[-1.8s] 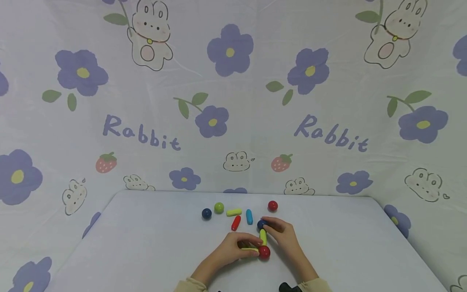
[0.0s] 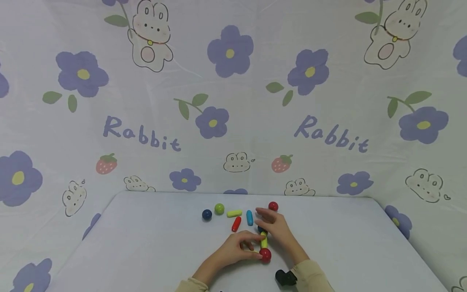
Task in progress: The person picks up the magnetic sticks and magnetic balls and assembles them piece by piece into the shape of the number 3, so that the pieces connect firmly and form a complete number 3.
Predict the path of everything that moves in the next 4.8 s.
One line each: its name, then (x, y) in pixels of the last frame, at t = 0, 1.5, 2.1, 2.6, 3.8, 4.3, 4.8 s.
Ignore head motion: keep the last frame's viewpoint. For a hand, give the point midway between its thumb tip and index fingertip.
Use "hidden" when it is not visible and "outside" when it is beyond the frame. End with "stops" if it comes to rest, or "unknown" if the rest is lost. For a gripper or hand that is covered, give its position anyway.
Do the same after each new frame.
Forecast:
light blue magnetic stick: (250, 218) (250, 217) (254, 216) (259, 215) stops

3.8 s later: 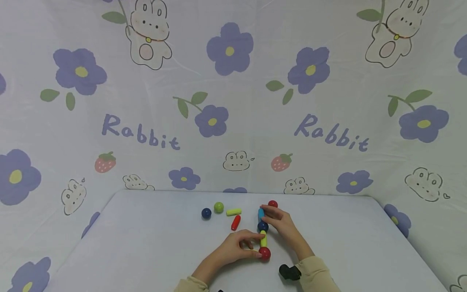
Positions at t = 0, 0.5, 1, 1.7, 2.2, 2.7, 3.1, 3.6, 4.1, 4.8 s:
red magnetic ball: (273, 204) (273, 204) (273, 204) (273, 204) (273, 204) (273, 204) (273, 205) (271, 207) (269, 206) (263, 205)
right hand: (264, 206) (265, 205) (265, 206) (266, 204) (270, 200) (274, 195) (273, 197) (271, 200) (270, 200) (266, 198)

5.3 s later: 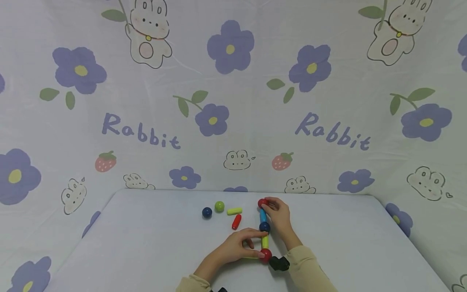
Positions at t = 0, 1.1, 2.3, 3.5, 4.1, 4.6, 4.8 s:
left hand: (265, 234) (265, 234) (244, 205) (238, 204) (240, 203) (243, 202) (246, 201)

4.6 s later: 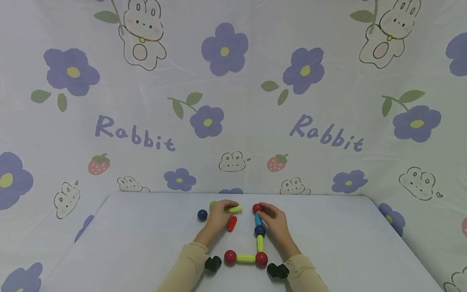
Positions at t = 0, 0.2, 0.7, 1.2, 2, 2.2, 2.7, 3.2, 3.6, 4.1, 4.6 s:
yellow-green magnetic stick: (234, 209) (237, 209) (241, 208) (242, 209) stops
left hand: (239, 203) (241, 203) (244, 203) (246, 203) (247, 203) (247, 203) (246, 200) (239, 196) (233, 193) (226, 193) (225, 195)

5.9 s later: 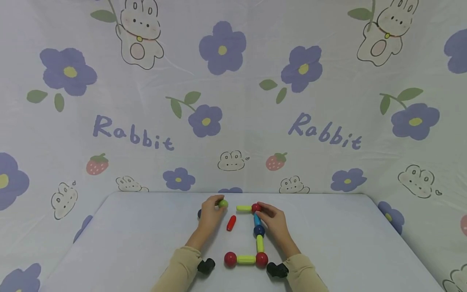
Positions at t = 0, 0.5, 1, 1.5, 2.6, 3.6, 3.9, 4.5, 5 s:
green magnetic ball: (223, 204) (228, 206) (232, 208) stops
left hand: (230, 197) (234, 198) (236, 200) (237, 200) (236, 200) (234, 207) (235, 211) (237, 215) (241, 217)

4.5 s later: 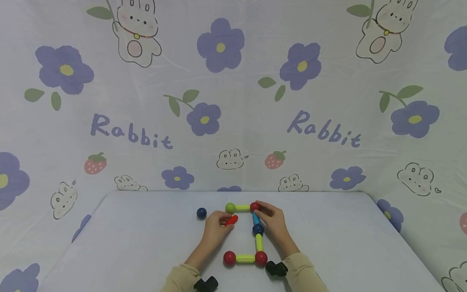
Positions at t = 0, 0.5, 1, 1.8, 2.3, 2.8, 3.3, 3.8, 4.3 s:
red magnetic stick: (231, 221) (236, 223) (240, 226) (245, 230) stops
left hand: (236, 214) (240, 215) (245, 218) (249, 221) (247, 215) (234, 200) (221, 197) (212, 200) (212, 204)

